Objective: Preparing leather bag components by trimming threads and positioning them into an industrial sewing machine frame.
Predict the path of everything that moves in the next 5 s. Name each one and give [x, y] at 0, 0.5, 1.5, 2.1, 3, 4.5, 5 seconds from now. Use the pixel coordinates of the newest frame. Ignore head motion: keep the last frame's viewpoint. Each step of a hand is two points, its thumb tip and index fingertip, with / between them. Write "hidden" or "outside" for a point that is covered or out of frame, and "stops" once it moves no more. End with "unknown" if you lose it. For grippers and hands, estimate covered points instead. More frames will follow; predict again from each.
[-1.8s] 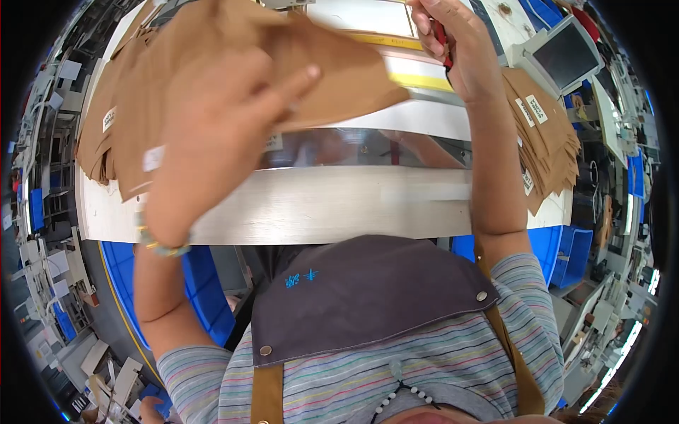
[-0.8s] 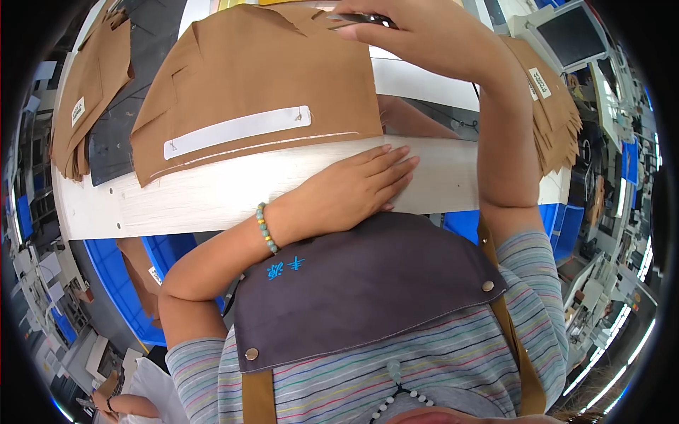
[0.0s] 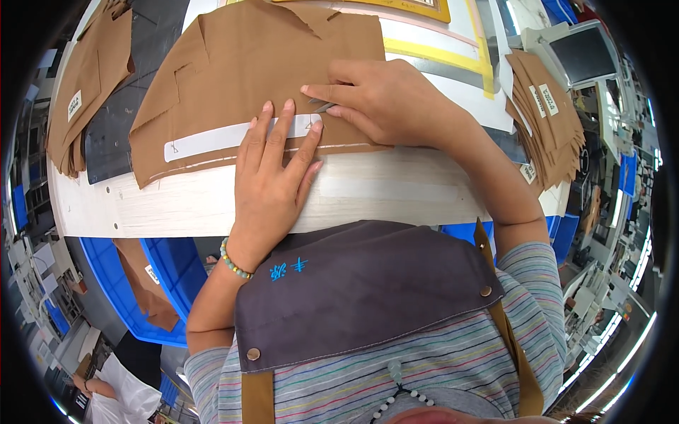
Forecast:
brown bag panel with white strip and label: [260, 87] [260, 87] [260, 87] [260, 87] [260, 87] [259, 74] [251, 67]
red and black thread snips: [327, 107] [318, 105] [326, 111] [363, 83] [336, 109] [352, 77] [335, 98]
right hand: [335, 111]/[313, 91] [327, 115]/[307, 93] [336, 121]/[331, 104] [331, 109]/[329, 84] [334, 117]/[329, 104] [325, 94]/[330, 66] [319, 114]/[324, 89]

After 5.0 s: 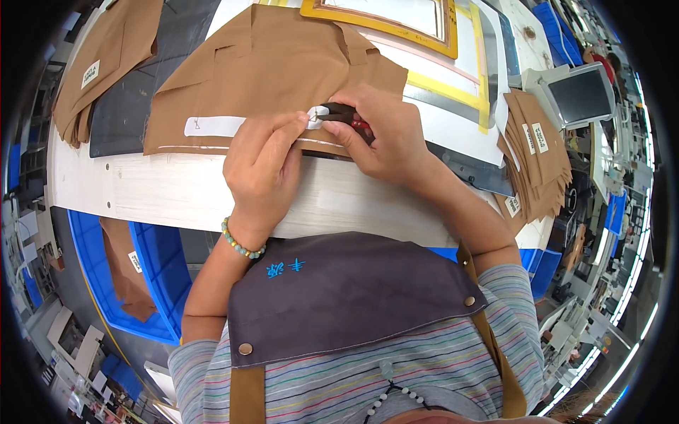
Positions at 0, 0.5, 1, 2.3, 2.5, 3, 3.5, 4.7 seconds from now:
red and black thread snips: [344, 116] [359, 105] [350, 115] [340, 107] [341, 107] [341, 105] [341, 106] [344, 112]
left hand: [284, 136]/[303, 118] [295, 143]/[314, 127] [275, 93]/[293, 91] [301, 103]/[282, 104] [302, 103]/[280, 105] [301, 104]/[284, 106] [307, 108]/[290, 103] [296, 106]/[288, 95]
right hand: [327, 128]/[335, 106] [336, 112]/[346, 101] [326, 130]/[335, 101] [333, 118]/[336, 97] stops

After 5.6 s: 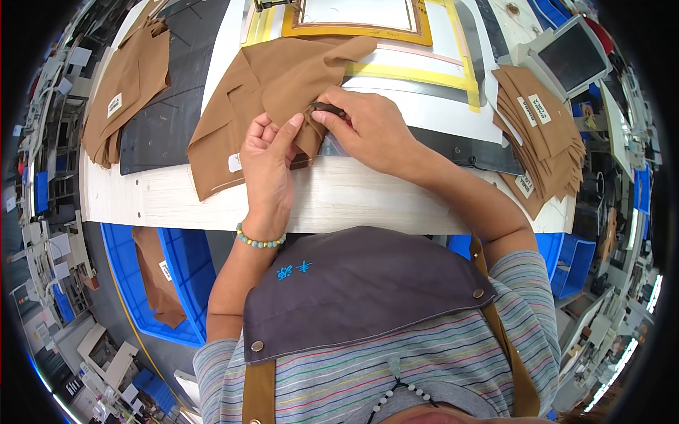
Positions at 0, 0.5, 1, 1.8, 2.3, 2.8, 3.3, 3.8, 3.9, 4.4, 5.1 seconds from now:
red and black thread snips: [329, 109] [335, 117] [340, 115] [329, 111] [330, 112] [330, 112] [331, 109] [333, 107] [332, 107] [332, 107] [377, 103]
left hand: [296, 116]/[284, 107] [298, 118]/[292, 111] [286, 111]/[281, 111] [297, 120]/[289, 109] [301, 121]/[292, 109] [302, 123]/[293, 115] [301, 124]/[294, 122] [299, 119]/[292, 111] [301, 118]/[296, 111] [303, 120]/[305, 108] [296, 111]/[294, 116]
right hand: [319, 117]/[327, 112] [309, 125]/[329, 121] [313, 124]/[334, 120] [319, 118]/[327, 111] [320, 119]/[325, 111] [315, 120]/[327, 116] [299, 200]/[312, 182] [320, 113]/[330, 109] [320, 115]/[329, 111] [320, 113]/[329, 111] [306, 236]/[312, 223]

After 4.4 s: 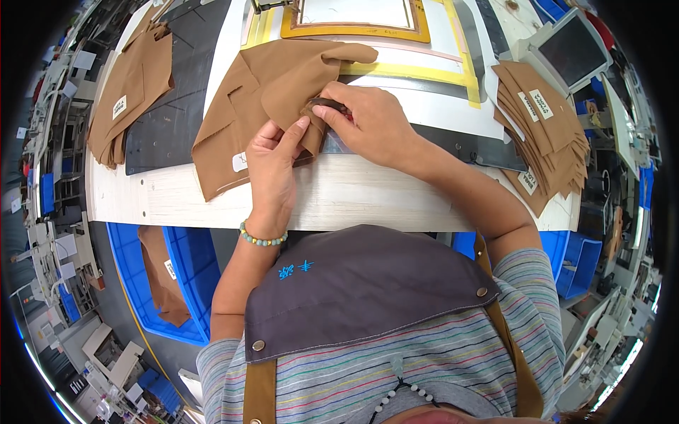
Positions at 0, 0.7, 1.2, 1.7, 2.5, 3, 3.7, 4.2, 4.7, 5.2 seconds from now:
brown bag panel with white strip and label: [271, 101] [268, 97] [314, 105] stops
red and black thread snips: [331, 105] [373, 100] [407, 97] [374, 122] [371, 121] [372, 120] [373, 122] [385, 127] [374, 126] [367, 124]
left hand: [303, 118]/[305, 107] [296, 110]/[293, 114] [356, 170]/[357, 143] [351, 173]/[362, 138] [352, 172]/[358, 134] [351, 171]/[360, 135] [353, 172]/[358, 138] [353, 174]/[362, 140] stops
right hand: [319, 111]/[328, 109] [304, 231]/[311, 218] [395, 97]/[396, 92] [371, 128]/[373, 120] [370, 128]/[372, 120] [370, 127]/[373, 120] [362, 129]/[372, 122] [368, 142]/[376, 135] [365, 130]/[381, 126] [359, 131]/[375, 123]

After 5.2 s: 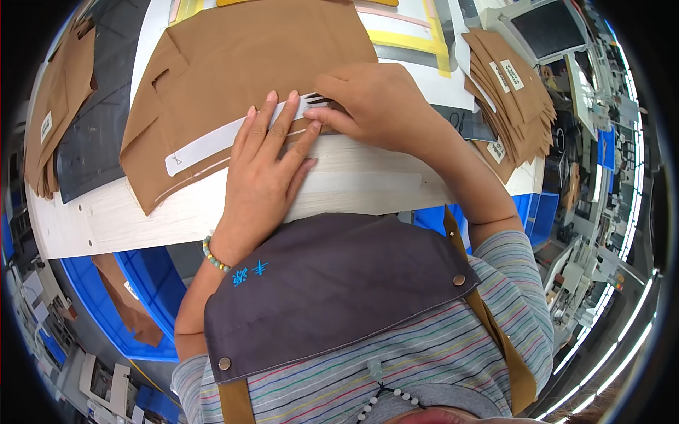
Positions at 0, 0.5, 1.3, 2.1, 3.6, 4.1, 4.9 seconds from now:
brown bag panel with white strip and label: [253, 81] [253, 81] [180, 15] [175, 64] [227, 89] [241, 88] [241, 88]
red and black thread snips: [323, 102] [440, 145] [468, 172] [468, 172] [468, 172] [470, 172] [386, 129]
right hand: [313, 110]/[331, 98] [420, 168]/[435, 154] [406, 112]/[399, 71] [302, 92]/[279, 57] [389, 115]/[374, 93] [459, 182]/[470, 164] [394, 80]/[391, 91]

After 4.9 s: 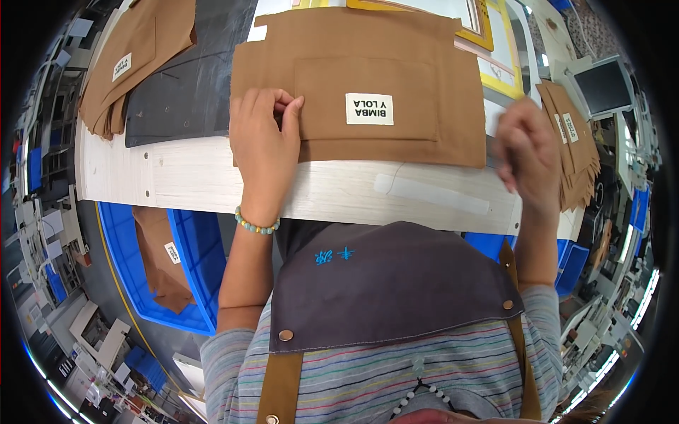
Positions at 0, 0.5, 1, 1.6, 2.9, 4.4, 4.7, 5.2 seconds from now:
red and black thread snips: [502, 159] hidden hidden [336, 119] [368, 73] hidden [341, 97] [332, 101]
left hand: [298, 104]/[288, 105] [266, 111]/[260, 121] [291, 139]/[287, 110] [333, 139]/[310, 99] [333, 139]/[307, 108] [315, 130]/[312, 132] [311, 133]/[307, 134] [315, 124]/[312, 124]
right hand: [506, 123]/[499, 130] [323, 76]/[337, 98] [375, 103]/[363, 74] [348, 134]/[338, 106] [353, 80]/[344, 63] [334, 130]/[335, 123] [333, 102]/[342, 96] [332, 110]/[339, 100]

